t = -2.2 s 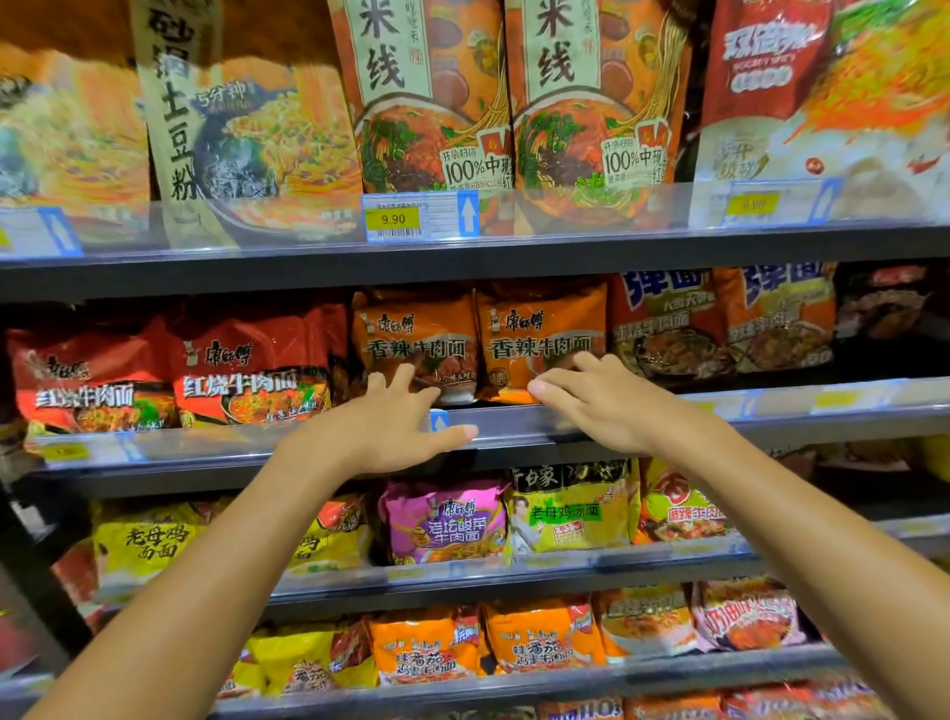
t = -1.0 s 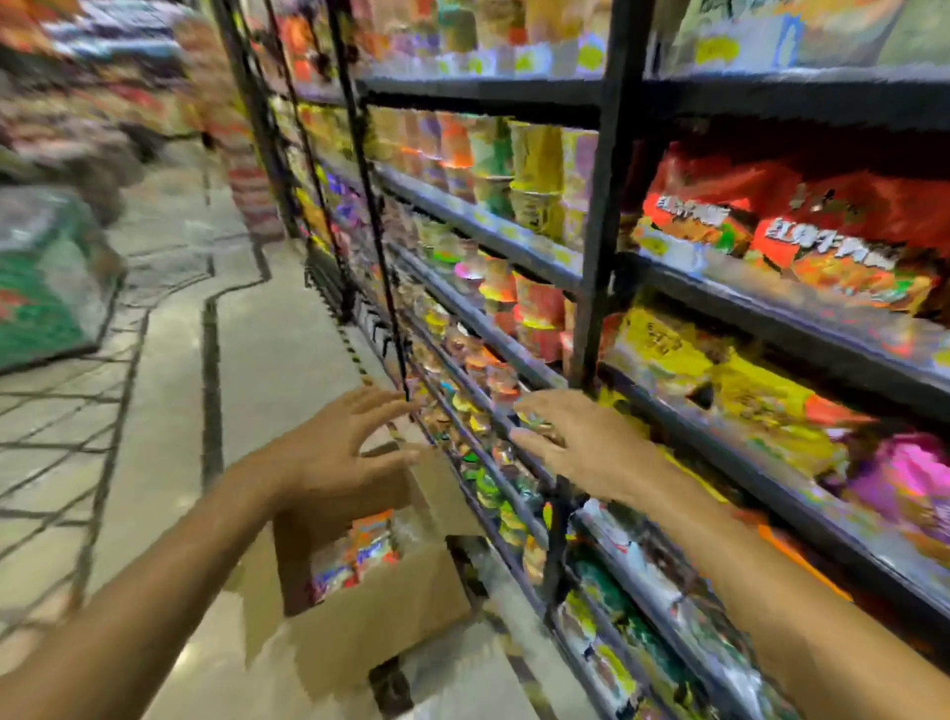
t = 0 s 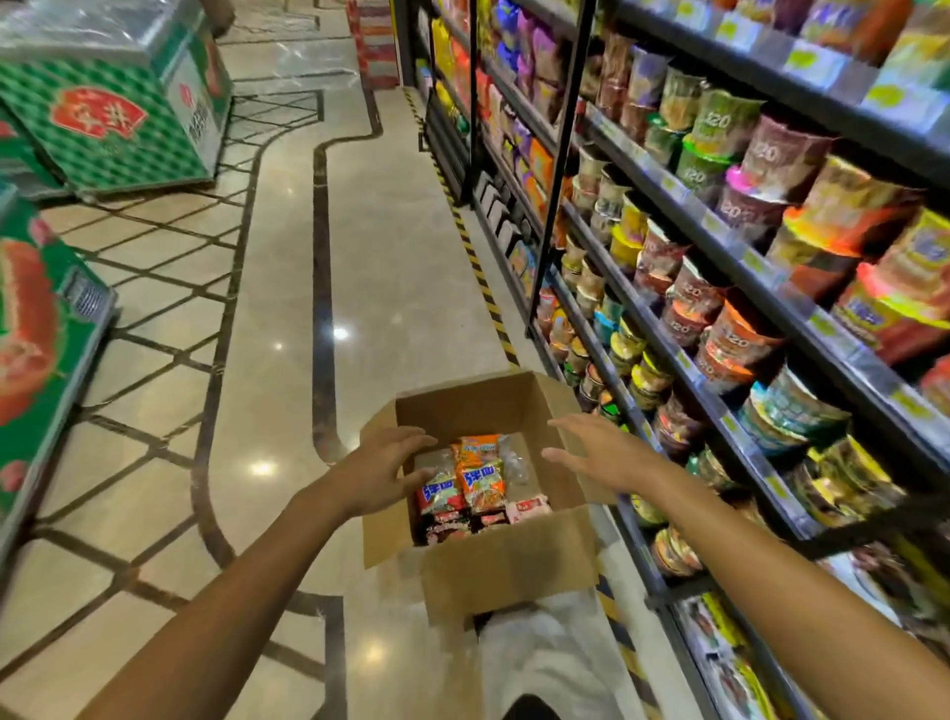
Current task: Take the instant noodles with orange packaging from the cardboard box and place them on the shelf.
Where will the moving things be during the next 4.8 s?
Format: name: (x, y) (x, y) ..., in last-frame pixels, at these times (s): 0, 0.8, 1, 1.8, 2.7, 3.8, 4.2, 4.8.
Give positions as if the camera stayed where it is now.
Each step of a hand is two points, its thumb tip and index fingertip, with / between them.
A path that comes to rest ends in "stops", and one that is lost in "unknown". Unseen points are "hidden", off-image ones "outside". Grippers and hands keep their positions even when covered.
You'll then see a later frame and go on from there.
orange instant noodle packet: (478, 450) (478, 450) (478, 450) (480, 445) (439, 447) (440, 420) (457, 330) (467, 196)
orange instant noodle packet: hidden hidden hidden hidden (470, 450) (489, 419) (518, 339) (581, 209)
left hand: (441, 466)/(432, 440) (474, 394)/(469, 384) (469, 426)/(466, 415) (477, 454)/(467, 449) (440, 455)/(430, 455) (440, 429)/(436, 421) (454, 342)/(449, 331) (449, 217)/(442, 197)
right hand: (543, 451)/(550, 420) (532, 377)/(535, 375) (519, 421)/(523, 412) (503, 484)/(505, 471) (484, 454)/(487, 449) (488, 427)/(495, 424) (517, 350)/(526, 348) (583, 222)/(595, 216)

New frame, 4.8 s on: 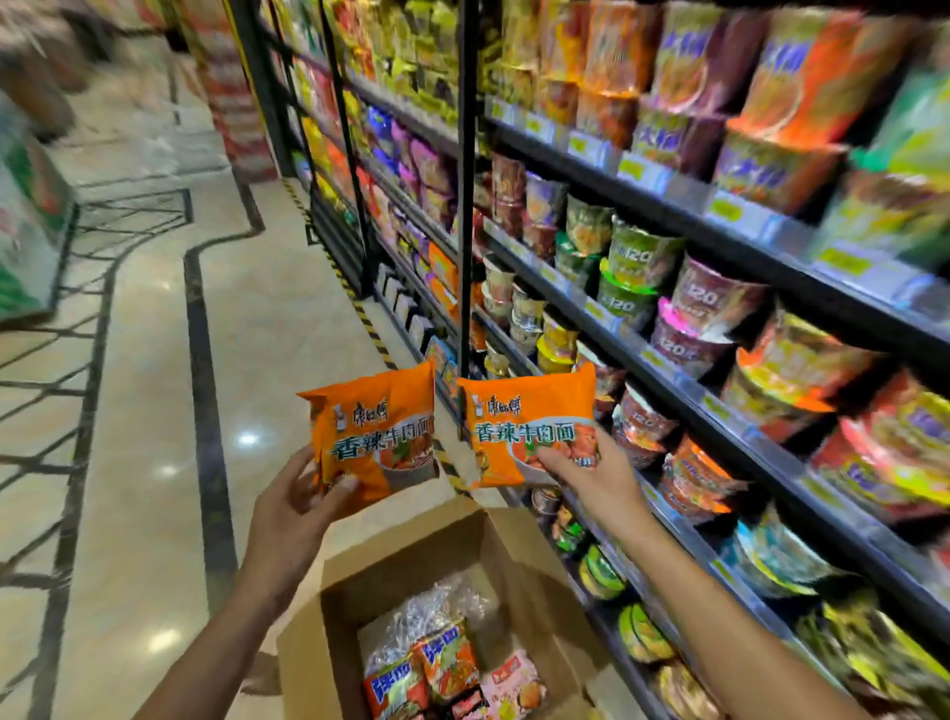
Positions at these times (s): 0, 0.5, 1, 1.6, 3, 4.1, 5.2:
orange instant noodle packet: (374, 435) (441, 459) outside hidden hidden hidden hidden
orange instant noodle packet: (530, 426) (724, 593) hidden hidden hidden hidden hidden
left hand: (353, 481)/(338, 443) (365, 553)/(370, 467) outside unknown
right hand: (539, 449)/(549, 430) (750, 666)/(778, 620) unknown

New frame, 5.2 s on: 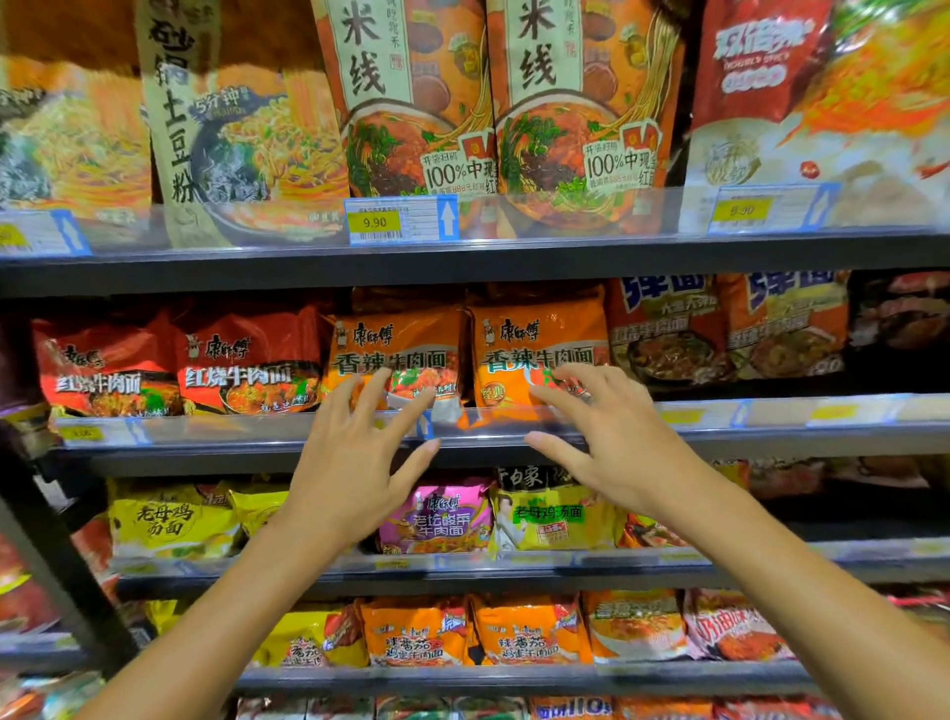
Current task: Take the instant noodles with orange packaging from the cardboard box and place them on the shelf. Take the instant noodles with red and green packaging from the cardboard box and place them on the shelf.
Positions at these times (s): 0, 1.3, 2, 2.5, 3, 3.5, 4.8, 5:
left hand: (428, 440)/(423, 390) outside unknown
right hand: (538, 431)/(535, 386) outside outside outside outside outside outside outside

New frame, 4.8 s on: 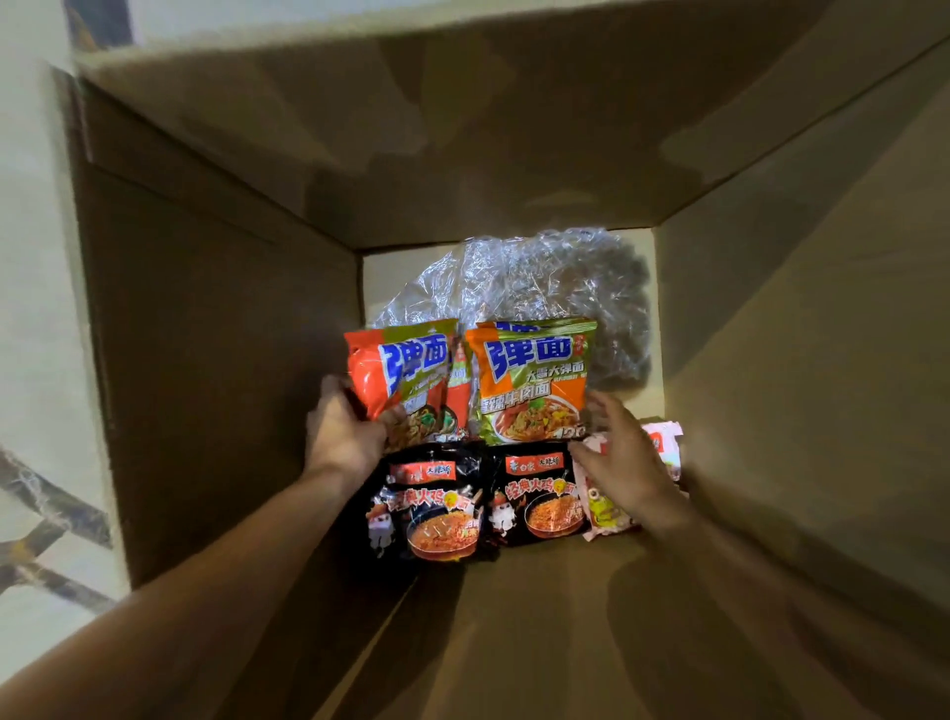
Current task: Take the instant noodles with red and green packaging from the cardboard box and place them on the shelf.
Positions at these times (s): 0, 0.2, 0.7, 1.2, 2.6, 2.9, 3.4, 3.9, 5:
red and green instant noodle packet: (404, 380) (390, 369) (388, 379) (385, 398) hidden hidden hidden hidden hidden
left hand: (402, 408)/(366, 391) (393, 398)/(356, 380) (391, 404)/(358, 386) (386, 435)/(349, 410) unknown
right hand: (570, 446)/(584, 394) (548, 428)/(588, 377) (533, 412)/(567, 400) (546, 418)/(571, 406) unknown

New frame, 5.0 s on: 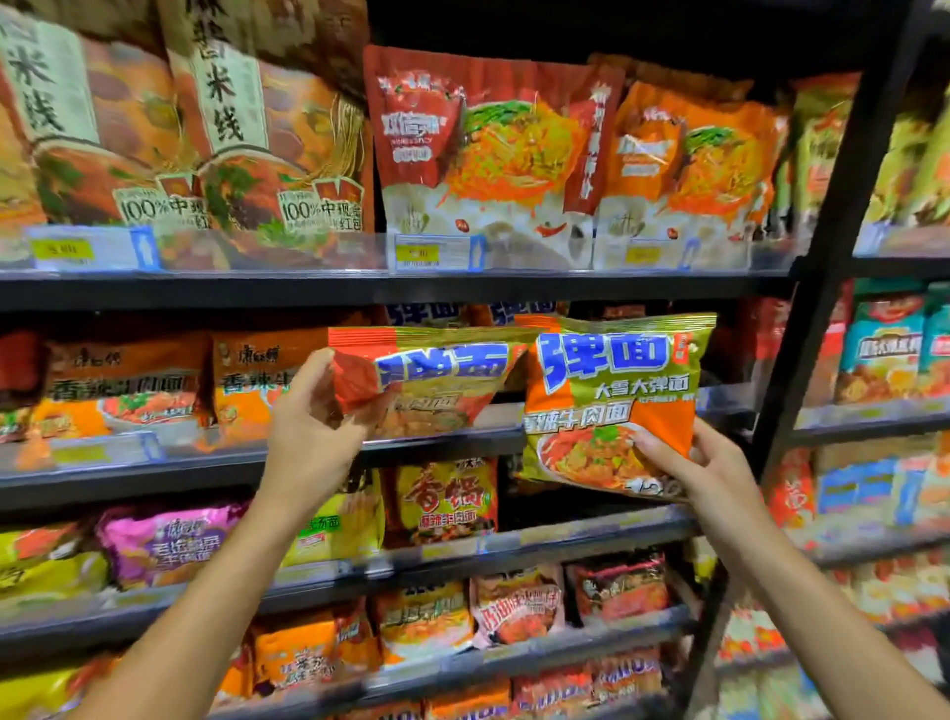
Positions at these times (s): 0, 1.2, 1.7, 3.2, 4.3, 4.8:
red and green instant noodle packet: (427, 380) (434, 353) (444, 347) (447, 352) hidden hidden
orange and green instant noodle packet: (613, 404) (603, 387) (558, 349) (548, 345) hidden hidden
left hand: (398, 398)/(378, 376) (407, 373)/(382, 350) (469, 373)/(469, 349) (475, 412)/(460, 389) unknown
right hand: (639, 434)/(637, 411) (631, 400)/(616, 386) (580, 345)/(571, 358) (537, 399)/(526, 378) unknown

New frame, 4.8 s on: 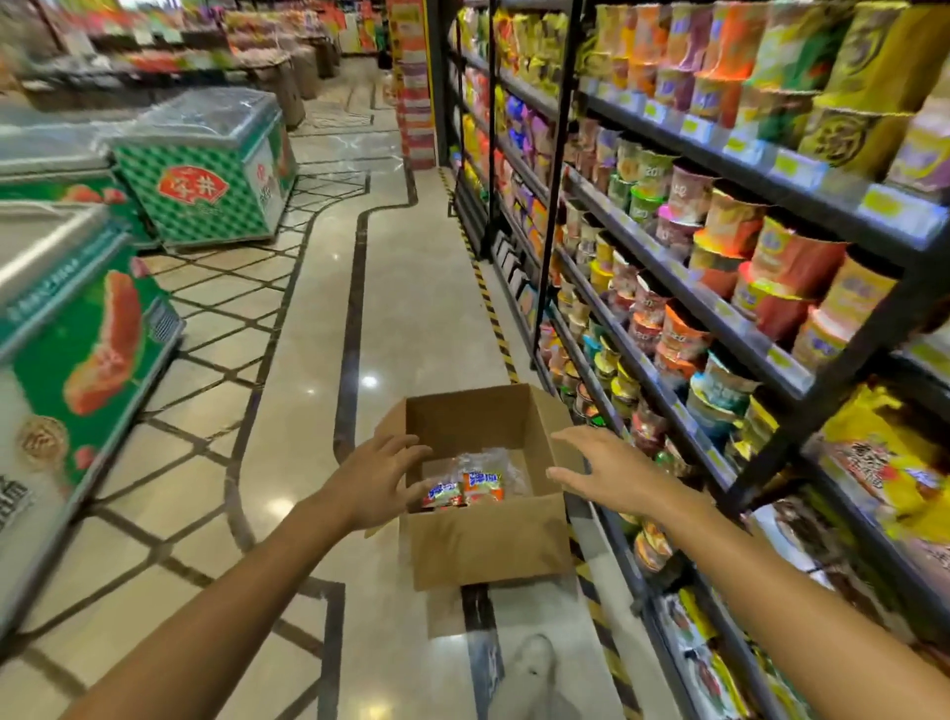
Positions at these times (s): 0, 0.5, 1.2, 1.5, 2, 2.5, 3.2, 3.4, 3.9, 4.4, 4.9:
red and green instant noodle packet: (441, 493) (441, 493) (441, 493) (441, 493) (441, 493) (447, 496) (450, 478) (450, 475) (447, 479) (447, 422) (463, 315)
orange and green instant noodle packet: (482, 487) (482, 487) (482, 487) (482, 487) (482, 487) (482, 487) (486, 484) (486, 484) (475, 481) (498, 430) (525, 335)
left hand: (444, 478)/(433, 443) (452, 394)/(444, 384) (436, 423)/(431, 426) (446, 454)/(441, 452) (444, 492)/(438, 494) (445, 502)/(428, 500) (448, 482)/(440, 480) (448, 480)/(444, 478) (447, 483)/(443, 483) (445, 427)/(440, 424) (457, 320)/(452, 315)
right hand: (548, 469)/(549, 433) (509, 389)/(513, 381) (493, 422)/(500, 425) (502, 460)/(506, 453) (495, 495)/(496, 485) (500, 501)/(500, 492) (493, 498)/(500, 486) (486, 484)/(497, 494) (474, 480)/(481, 492) (493, 436)/(501, 438) (530, 337)/(530, 340)

